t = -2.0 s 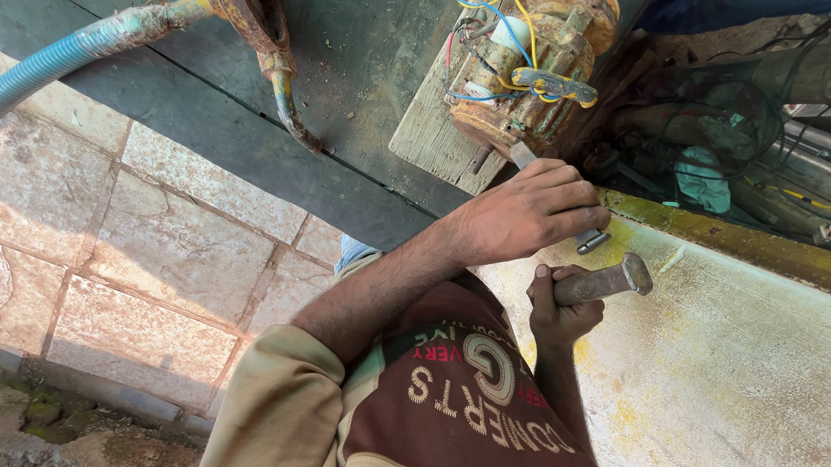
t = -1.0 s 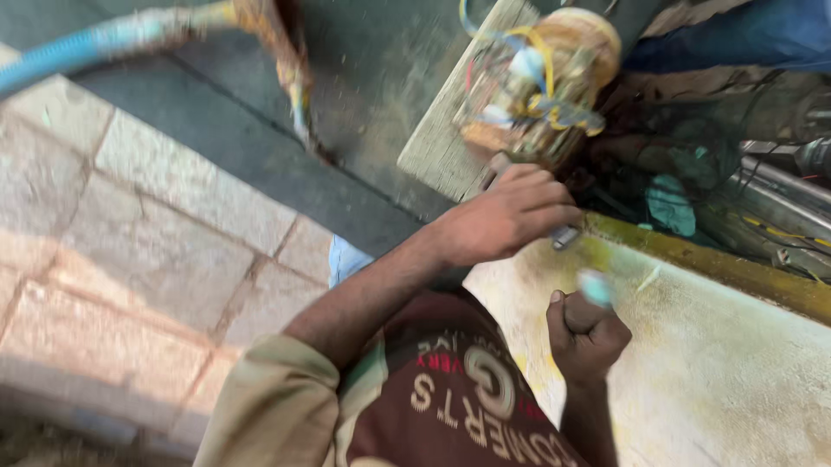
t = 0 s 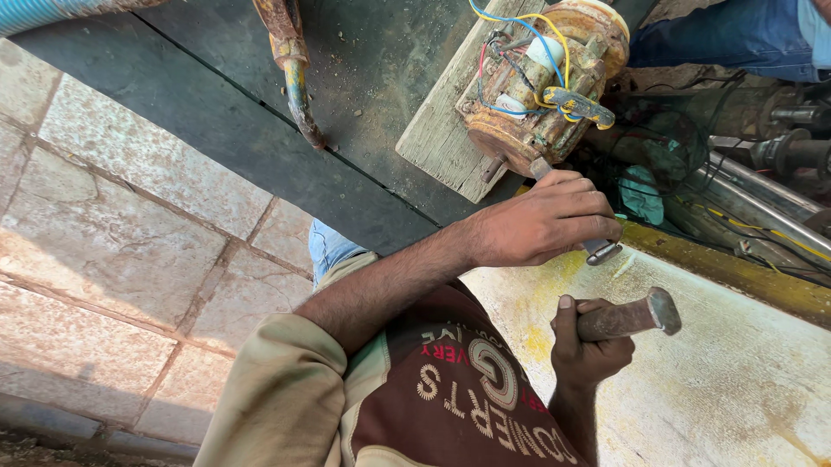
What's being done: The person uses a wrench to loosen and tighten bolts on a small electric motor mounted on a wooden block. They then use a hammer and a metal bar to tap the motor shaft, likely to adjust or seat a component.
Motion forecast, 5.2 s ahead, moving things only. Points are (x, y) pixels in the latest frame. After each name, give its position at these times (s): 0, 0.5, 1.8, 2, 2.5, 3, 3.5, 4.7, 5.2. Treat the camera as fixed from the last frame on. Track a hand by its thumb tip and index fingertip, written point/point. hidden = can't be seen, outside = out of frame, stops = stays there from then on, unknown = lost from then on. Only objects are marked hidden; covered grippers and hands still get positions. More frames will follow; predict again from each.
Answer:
flat steel chisel: (571, 210) (567, 210) (584, 230) (586, 226) (591, 215) (586, 204) (584, 195) (579, 198) (578, 198)
thick rusty hammering bar: (615, 320) (653, 345) (630, 334) (627, 330) (696, 380) (628, 296) (597, 275) (598, 269) (603, 270)
left hand: (589, 252)/(617, 231) (580, 241)/(608, 221) (591, 267)/(627, 251) (596, 264)/(630, 247) (599, 247)/(629, 229) (598, 236)/(628, 216) (592, 228)/(619, 208) stops
right hand: (568, 299)/(577, 304) (605, 308)/(602, 325) (574, 306)/(583, 315) (573, 304)/(584, 312) (630, 305)/(645, 318) (584, 272)/(598, 278) (557, 259)/(565, 265) stops

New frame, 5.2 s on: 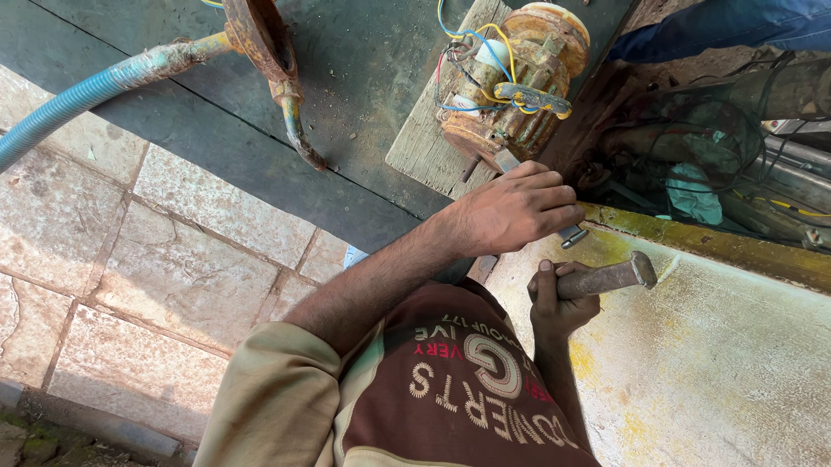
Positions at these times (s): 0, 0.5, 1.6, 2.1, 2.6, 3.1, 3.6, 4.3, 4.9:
flat steel chisel: (539, 197) (541, 199) (539, 192) (538, 193) (540, 197) (462, 208) (367, 162) (369, 136) (388, 150)
thick rusty hammering bar: (593, 282) (675, 369) (593, 279) (592, 280) (652, 378) (540, 273) (460, 219) (433, 178) (444, 197)
left hand: (555, 231)/(579, 210) (551, 228)/(578, 210) (548, 230)/(578, 209) (551, 228)/(580, 208) (548, 234)/(577, 211) (476, 224)/(495, 206) (369, 145)/(361, 137) (375, 157)/(355, 122) (366, 198)/(343, 168)
right hand: (544, 264)/(556, 272) (598, 277)/(602, 290) (548, 265)/(559, 271) (550, 264)/(560, 270) (574, 272)/(583, 283) (517, 268)/(530, 270) (474, 241)/(480, 211) (465, 195)/(472, 189) (626, 59)/(641, 41)

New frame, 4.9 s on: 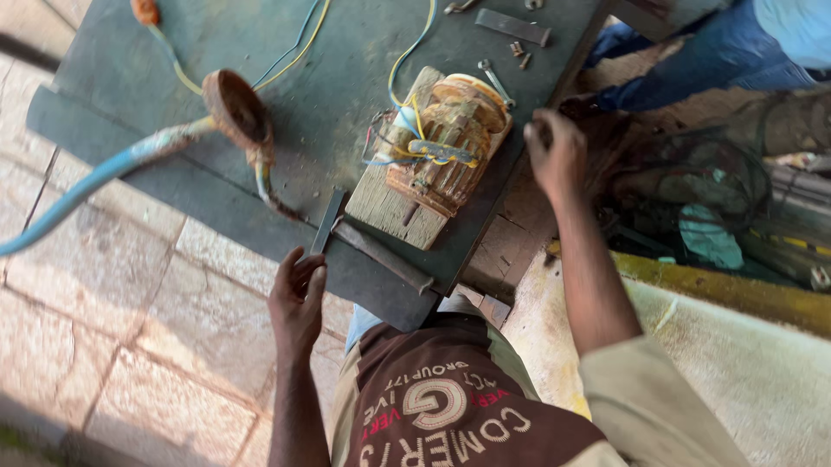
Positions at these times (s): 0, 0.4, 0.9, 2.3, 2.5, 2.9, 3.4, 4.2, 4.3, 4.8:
small steel wrench: (496, 83) hidden hidden (454, 212) (452, 213) (445, 216) (456, 214) (433, 225) (416, 229) (388, 192)
left hand: (318, 270)/(299, 248) (300, 318)/(286, 303) (300, 305)/(292, 290) (312, 273)/(310, 259) unknown
right hand: (527, 126)/(536, 110) (517, 114)/(527, 108) (541, 110)/(547, 102) (487, 225)/(488, 214) (486, 227)/(487, 216) (479, 229)/(483, 217) (491, 224)/(495, 213) (471, 233)/(470, 219) (458, 228)/(451, 215) (433, 183)/(427, 172)

